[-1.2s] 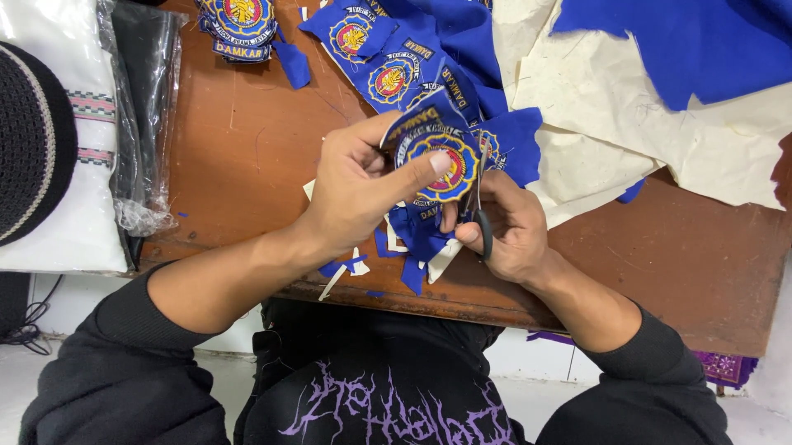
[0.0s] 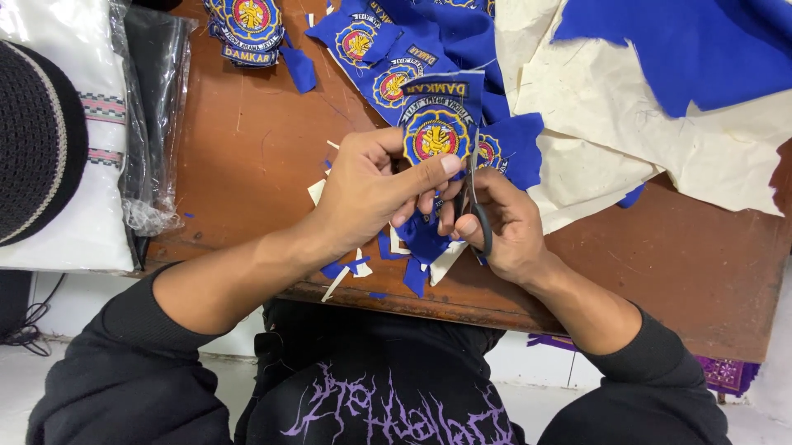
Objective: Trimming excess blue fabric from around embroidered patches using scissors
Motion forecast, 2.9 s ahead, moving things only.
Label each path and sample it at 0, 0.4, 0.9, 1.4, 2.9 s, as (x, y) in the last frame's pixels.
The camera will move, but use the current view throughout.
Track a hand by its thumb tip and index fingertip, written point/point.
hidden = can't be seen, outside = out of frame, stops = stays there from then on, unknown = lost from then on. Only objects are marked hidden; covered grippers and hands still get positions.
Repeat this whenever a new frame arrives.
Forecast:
left hand: (456, 159)/(435, 184) (445, 155)/(428, 179) (455, 172)/(441, 192) stops
right hand: (461, 223)/(450, 198) (454, 229)/(440, 200) (475, 239)/(442, 212) (475, 241)/(443, 212) (469, 242)/(446, 210)

